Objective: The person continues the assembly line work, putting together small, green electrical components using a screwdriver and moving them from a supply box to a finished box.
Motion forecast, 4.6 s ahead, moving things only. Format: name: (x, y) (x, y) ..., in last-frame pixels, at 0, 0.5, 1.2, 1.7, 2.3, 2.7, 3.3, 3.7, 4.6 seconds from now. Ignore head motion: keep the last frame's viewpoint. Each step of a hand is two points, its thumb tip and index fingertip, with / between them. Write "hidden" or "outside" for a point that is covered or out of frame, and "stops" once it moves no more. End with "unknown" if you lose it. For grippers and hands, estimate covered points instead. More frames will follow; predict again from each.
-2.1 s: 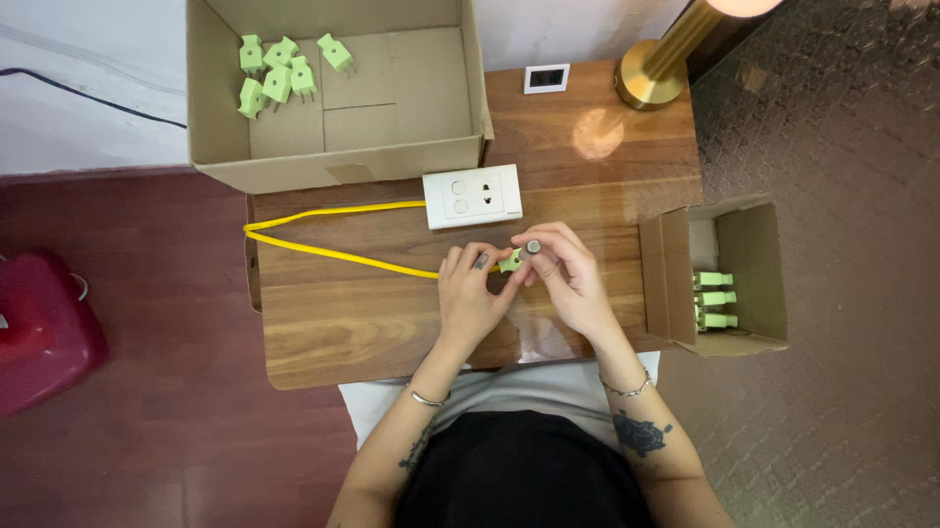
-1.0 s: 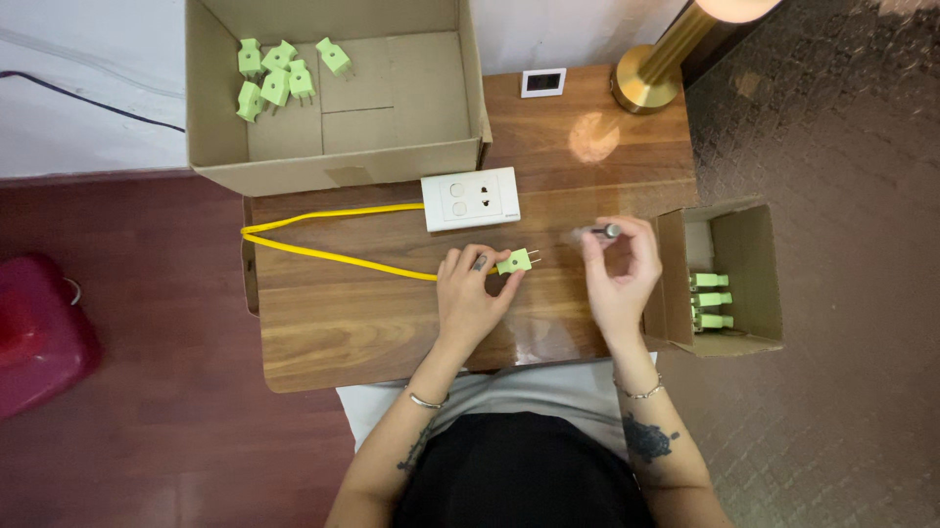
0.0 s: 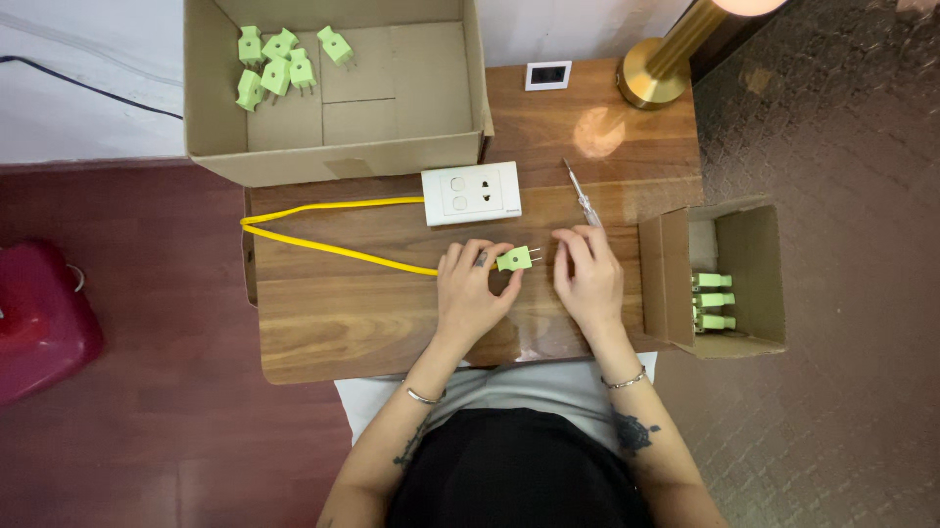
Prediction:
green plug cover: (515, 258) (515, 259) (512, 273) (511, 272) (512, 271) (512, 271) (532, 240) (526, 244) (521, 247)
left hand: (519, 274)/(509, 253) (512, 277)/(507, 252) (509, 293)/(509, 265) (490, 284)/(489, 274) stops
right hand: (564, 247)/(554, 238) (551, 250)/(543, 232) (516, 283)/(518, 260) (516, 282)/(517, 262) (515, 283)/(517, 258) (516, 284)/(518, 262) (533, 254)/(539, 228) (540, 250)/(530, 231) (540, 255)/(526, 244)

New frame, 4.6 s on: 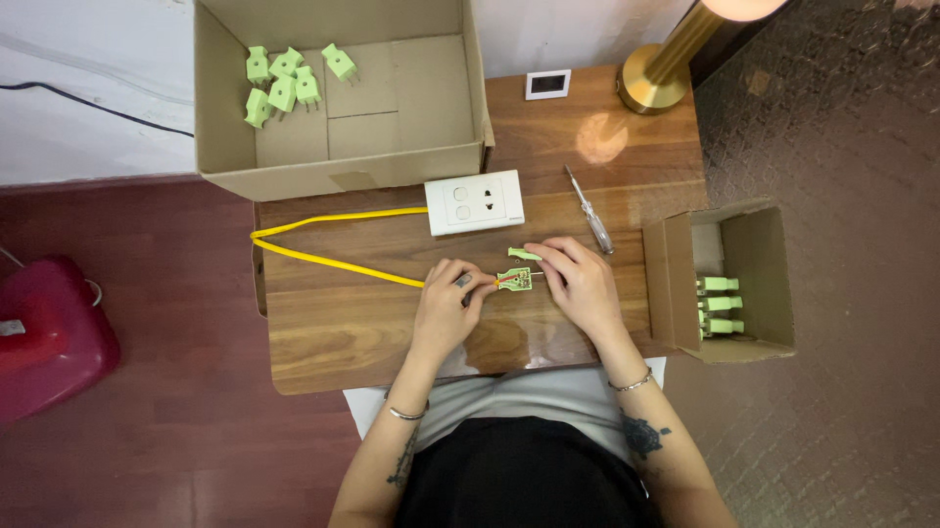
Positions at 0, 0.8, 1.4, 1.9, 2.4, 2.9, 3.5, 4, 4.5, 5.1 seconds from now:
green plug cover: (524, 254) (536, 238) stops
brass plug prong: (536, 274) (536, 273) (532, 274) (531, 273) (537, 258) stops
right hand: (543, 261)/(529, 251) (547, 251)/(539, 242) (538, 276)/(536, 270) (538, 274)/(536, 273) (549, 262)/(544, 259) (551, 261)/(547, 257) (538, 290)/(539, 281) (541, 281)/(543, 278) (551, 270)/(551, 269) (537, 283)/(538, 268)

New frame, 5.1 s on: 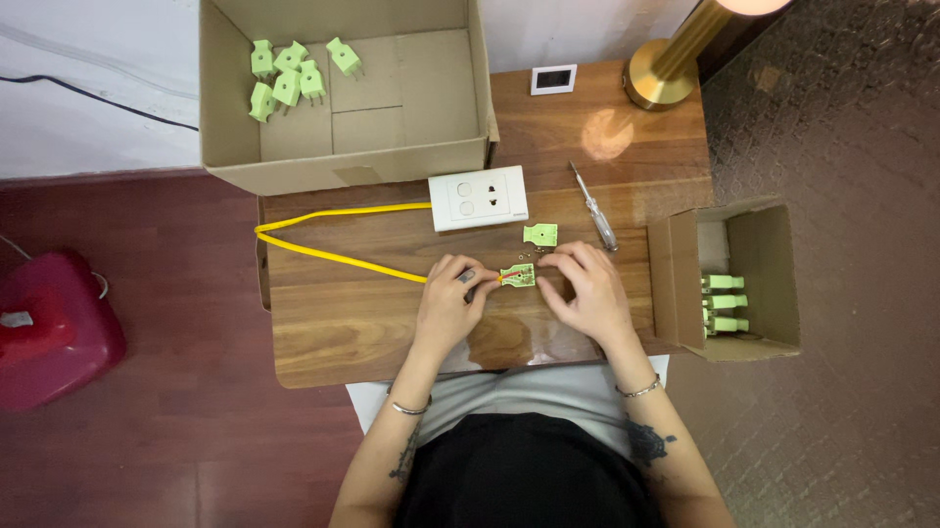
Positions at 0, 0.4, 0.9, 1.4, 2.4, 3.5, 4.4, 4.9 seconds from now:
yellow cable: (288, 246) (289, 248) (288, 248) (282, 273) stops
brass plug prong: hidden hidden hidden hidden hidden (546, 259) (546, 262) (537, 276)
left hand: (498, 283)/(497, 280) (493, 288)/(497, 283) (470, 291)/(478, 285) (468, 270)/(472, 265) (466, 255)/(467, 246) (518, 285)/(515, 264) stops
right hand: (541, 280)/(541, 265) (532, 287)/(533, 264) (533, 288)/(532, 266) (532, 289)/(532, 267) (533, 290)/(534, 267) (556, 263)/(555, 260) (556, 268)/(555, 264) (546, 278)/(546, 275)

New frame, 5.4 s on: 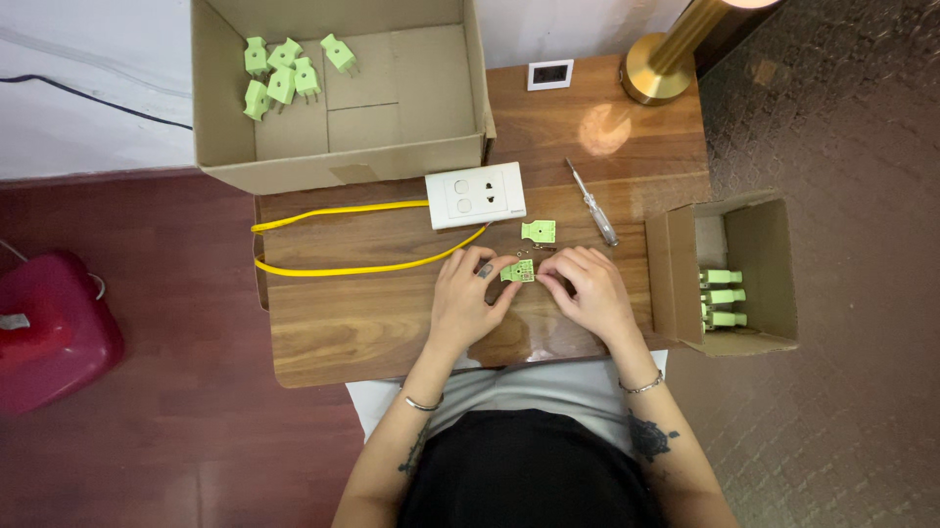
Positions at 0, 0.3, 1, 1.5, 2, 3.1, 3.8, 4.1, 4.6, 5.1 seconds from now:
brass plug prong: (543, 248) (543, 248) (543, 248) (543, 248) (543, 250) (543, 259) (536, 265) stops
right hand: (540, 277)/(541, 274) (540, 278)/(543, 276) (539, 277)/(542, 275) (543, 272)/(542, 267) (548, 261)/(540, 252) (554, 258)/(554, 258) (545, 265)/(544, 263) (545, 263)/(542, 262) (532, 276)/(531, 269) (533, 278)/(531, 267)

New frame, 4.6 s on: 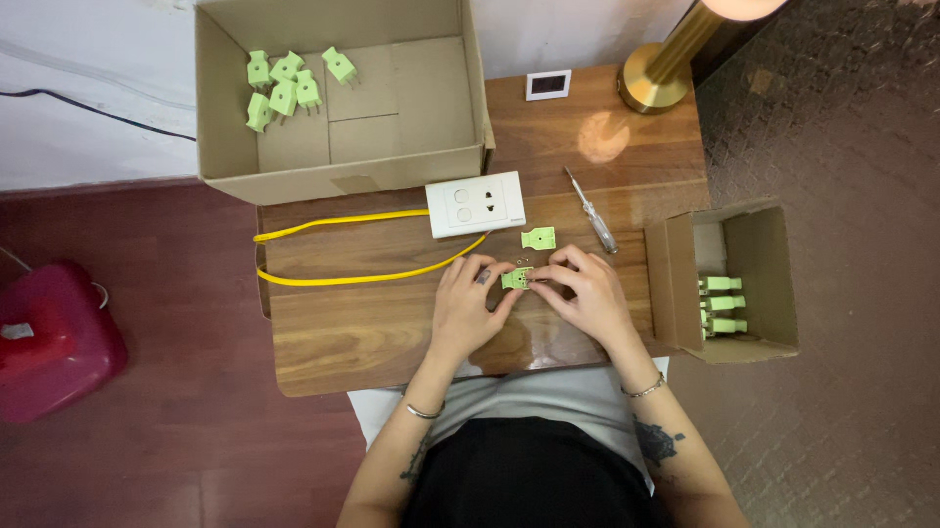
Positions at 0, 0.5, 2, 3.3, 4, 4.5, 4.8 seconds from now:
green plug cover: (539, 238) (539, 238) (550, 247) (549, 249) (531, 273) (525, 282) (524, 282)
right hand: (532, 284)/(531, 277) (533, 286)/(531, 276) (562, 254)/(558, 248) (548, 263)/(555, 235) (533, 286)/(537, 262) (527, 293)/(530, 270) (527, 294)/(529, 270)

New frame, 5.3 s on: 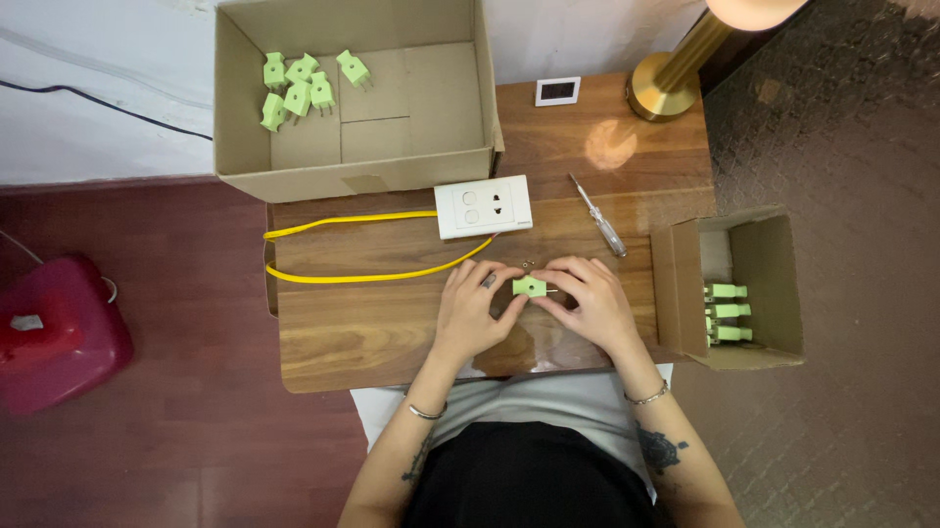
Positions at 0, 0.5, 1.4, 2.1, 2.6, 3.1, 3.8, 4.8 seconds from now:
small metal nut: (524, 263) (524, 263) hidden (501, 272) (504, 274) hidden hidden hidden
left hand: (524, 299)/(523, 276) (523, 295)/(518, 285) (497, 292)/(505, 278) (497, 278)/(499, 271) (499, 280)/(499, 277) (525, 293)/(524, 290) stops

